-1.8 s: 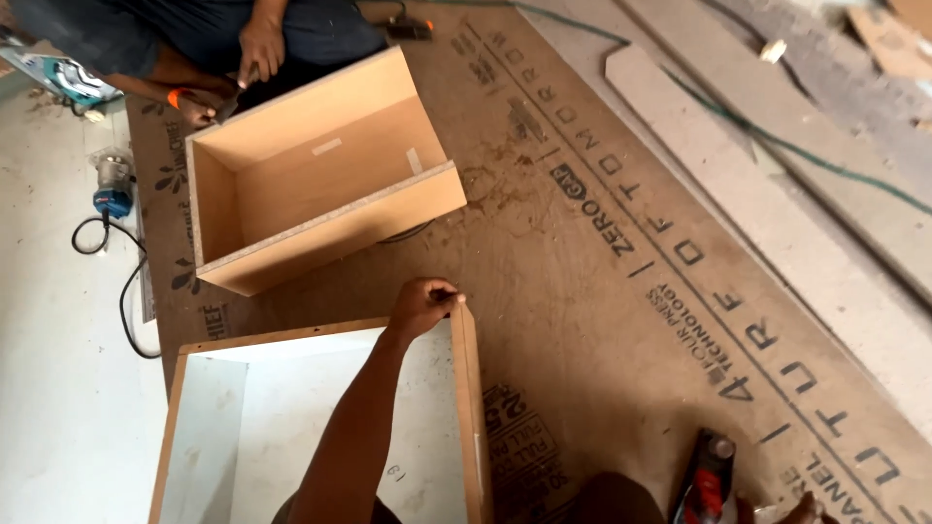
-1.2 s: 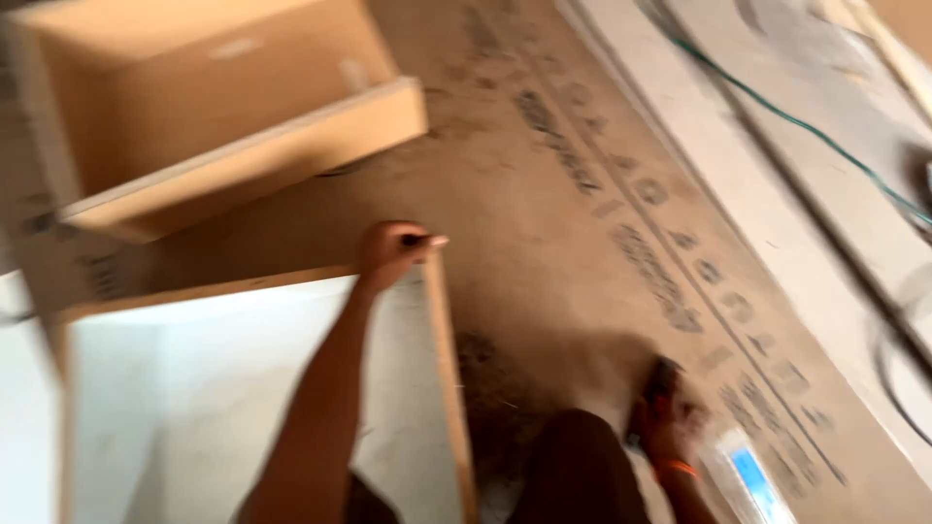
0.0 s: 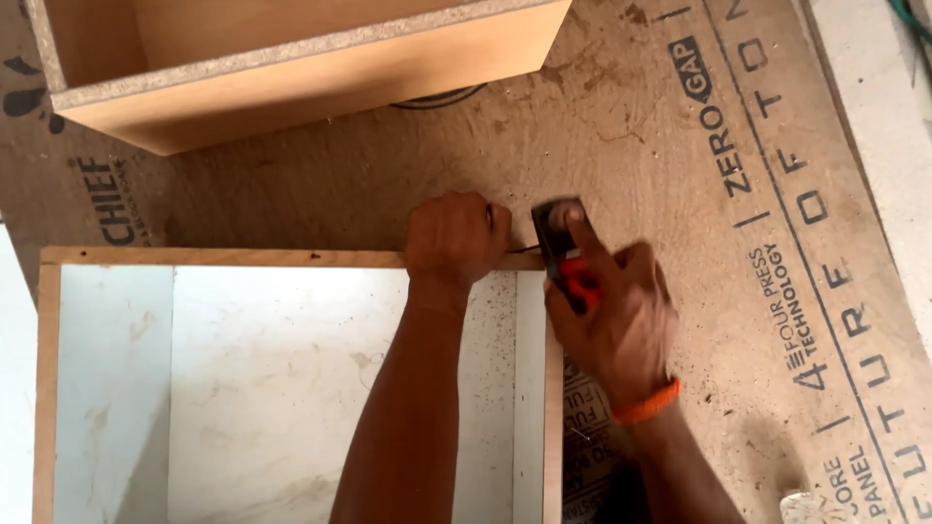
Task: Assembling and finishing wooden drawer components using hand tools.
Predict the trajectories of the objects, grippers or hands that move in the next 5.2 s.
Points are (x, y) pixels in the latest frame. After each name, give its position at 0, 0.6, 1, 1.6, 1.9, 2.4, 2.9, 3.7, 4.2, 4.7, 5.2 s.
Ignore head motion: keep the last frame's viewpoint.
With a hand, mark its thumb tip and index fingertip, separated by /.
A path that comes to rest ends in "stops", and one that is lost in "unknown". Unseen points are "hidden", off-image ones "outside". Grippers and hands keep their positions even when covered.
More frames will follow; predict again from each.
red and black hand plane: (574, 271) (576, 268) (570, 261) (572, 269) (572, 273) (571, 265) (573, 274) (567, 277) (562, 263) (568, 265) (641, 289)
right hand: (556, 283)/(581, 208) (554, 281)/(574, 211) (553, 281)/(570, 211) (558, 283)/(565, 217) (556, 289)/(560, 219) (554, 288)/(560, 218) (554, 287)/(565, 215) (552, 289)/(560, 221) (550, 277)/(557, 212) (552, 276)/(558, 208) (621, 299)/(640, 246)

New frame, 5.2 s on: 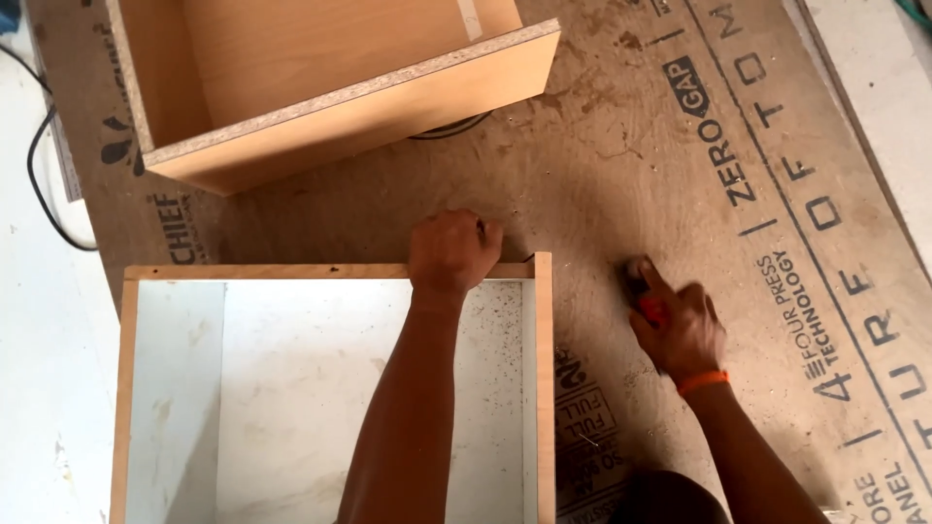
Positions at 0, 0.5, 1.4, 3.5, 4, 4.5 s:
red and black hand plane: (651, 306) (660, 323) stops
wooden drawer with white interior: (335, 422) (345, 420) (351, 419) (355, 366) (300, 374) (336, 364)
right hand: (630, 314)/(644, 263) (542, 275)/(550, 247) (535, 282)/(549, 249) (549, 335)/(548, 320) (558, 474)/(568, 450) (589, 512)/(586, 485)

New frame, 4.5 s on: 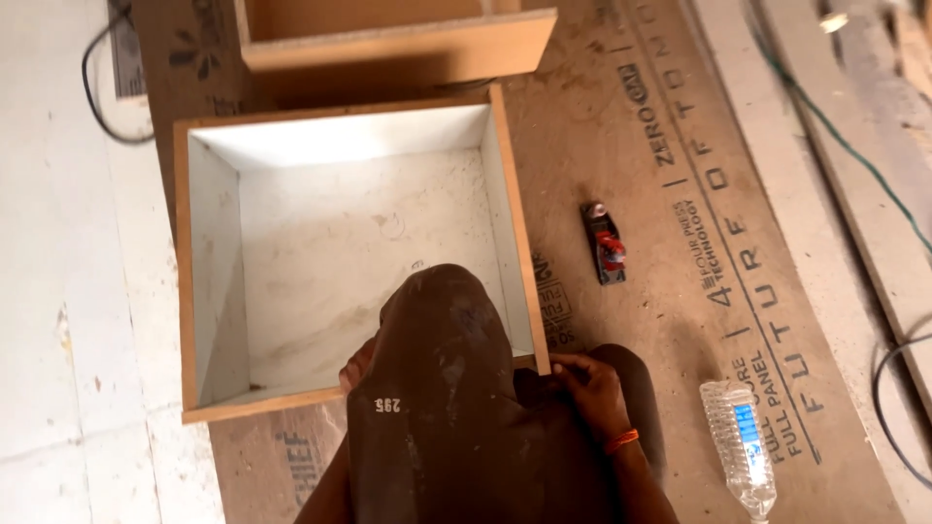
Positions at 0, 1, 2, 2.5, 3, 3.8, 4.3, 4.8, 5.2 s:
red and black hand plane: (604, 243) (604, 243) (622, 220) (601, 257) (590, 317) outside outside outside outside
wooden drawer with white interior: (357, 255) (338, 245) hidden hidden (406, 211) (416, 188) (437, 213) (351, 278) (387, 266)
left hand: (299, 490)/(311, 484) (340, 383)/(346, 390) unknown
right hand: (554, 366)/(551, 355) (550, 366)/(546, 355) (600, 239)/(621, 210) (595, 263)/(605, 252) (576, 315)/(591, 317) outside outside outside outside

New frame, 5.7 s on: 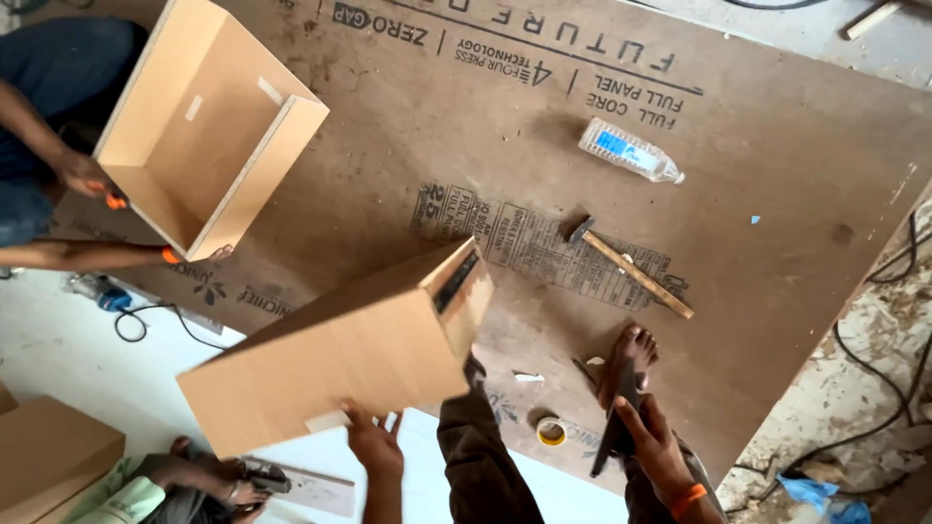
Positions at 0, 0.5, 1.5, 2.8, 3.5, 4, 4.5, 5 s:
red and black hand plane: (617, 419) (604, 437) (518, 401) (516, 404) (507, 411) (506, 404) (510, 380) (503, 407)
left hand: (345, 408)/(357, 394) (469, 388)/(486, 367) (467, 305)/(447, 271) (472, 313)/(454, 286) (468, 313)/(448, 286) stops
right hand: (624, 403)/(623, 414) (611, 434)/(616, 429) (515, 386)/(527, 347) (510, 385)/(532, 351) (502, 388)/(524, 354) (503, 387)/(525, 352) (504, 369)/(526, 335) (497, 386)/(519, 350)

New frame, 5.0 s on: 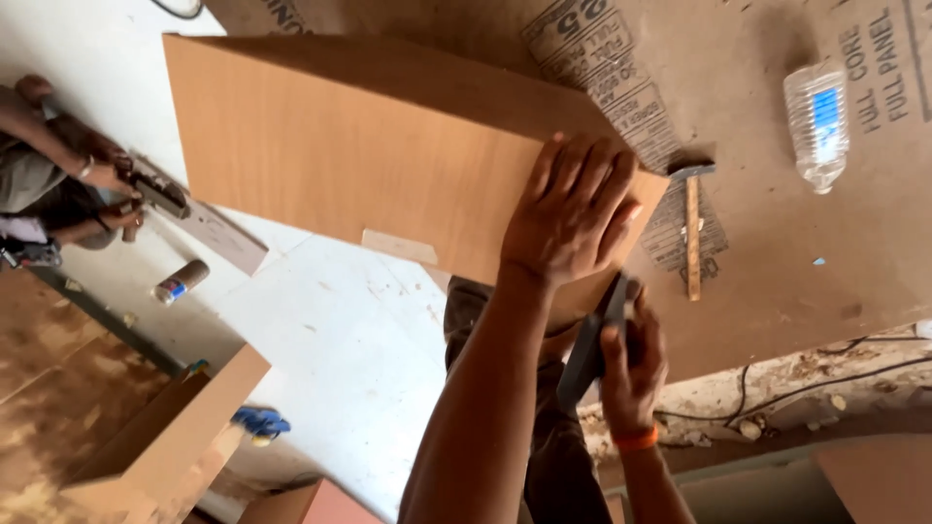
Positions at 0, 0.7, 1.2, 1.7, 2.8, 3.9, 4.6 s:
red and black hand plane: (597, 339) (608, 315) (650, 410) (590, 419) (582, 430) hidden outside
wooden drawer with white interior: (408, 167) (414, 173) (452, 219) (416, 179) (454, 198) outside (386, 122)
left hand: (633, 205)/(624, 150) (627, 207)/(617, 158) (617, 229)/(601, 156) (651, 344)/(633, 350) (560, 241)/(567, 193) (588, 64)/(516, 84) (555, 107)/(484, 125)
right hand: (612, 317)/(640, 277) (622, 296)/(645, 256) (678, 408)/(694, 377) (604, 412)/(623, 384) (587, 421)/(605, 395) unknown

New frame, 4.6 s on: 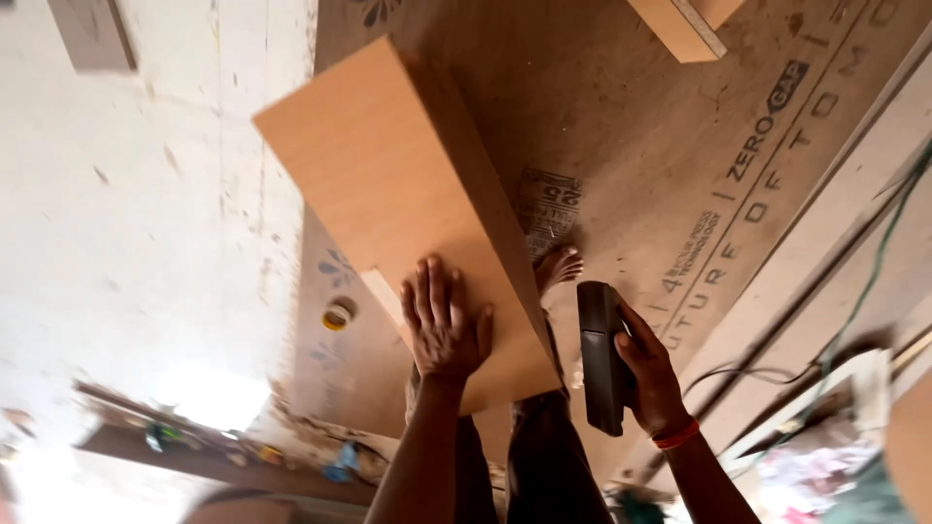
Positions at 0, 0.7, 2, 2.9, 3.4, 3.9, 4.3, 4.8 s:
red and black hand plane: (603, 357) (607, 380) (599, 355) (578, 318) (576, 368) (574, 319) (569, 314) (556, 341)
wooden drawer with white interior: (415, 233) (434, 252) (481, 276) (522, 268) (500, 254) (504, 256) (494, 239) (471, 220)
left hand: (486, 305)/(451, 270) (485, 287)/(424, 268) (471, 281)/(438, 297) (483, 263)/(457, 282) (470, 262)/(444, 280) (473, 262)/(447, 281) (470, 261)/(448, 281) (463, 261)/(441, 284)
right hand: (617, 336)/(614, 300) (602, 357)/(598, 319) (591, 336)/(592, 295) (570, 313)/(590, 271) (568, 341)/(586, 301) (565, 307)/(586, 263) (560, 306)/(578, 262) (543, 318)/(564, 272)

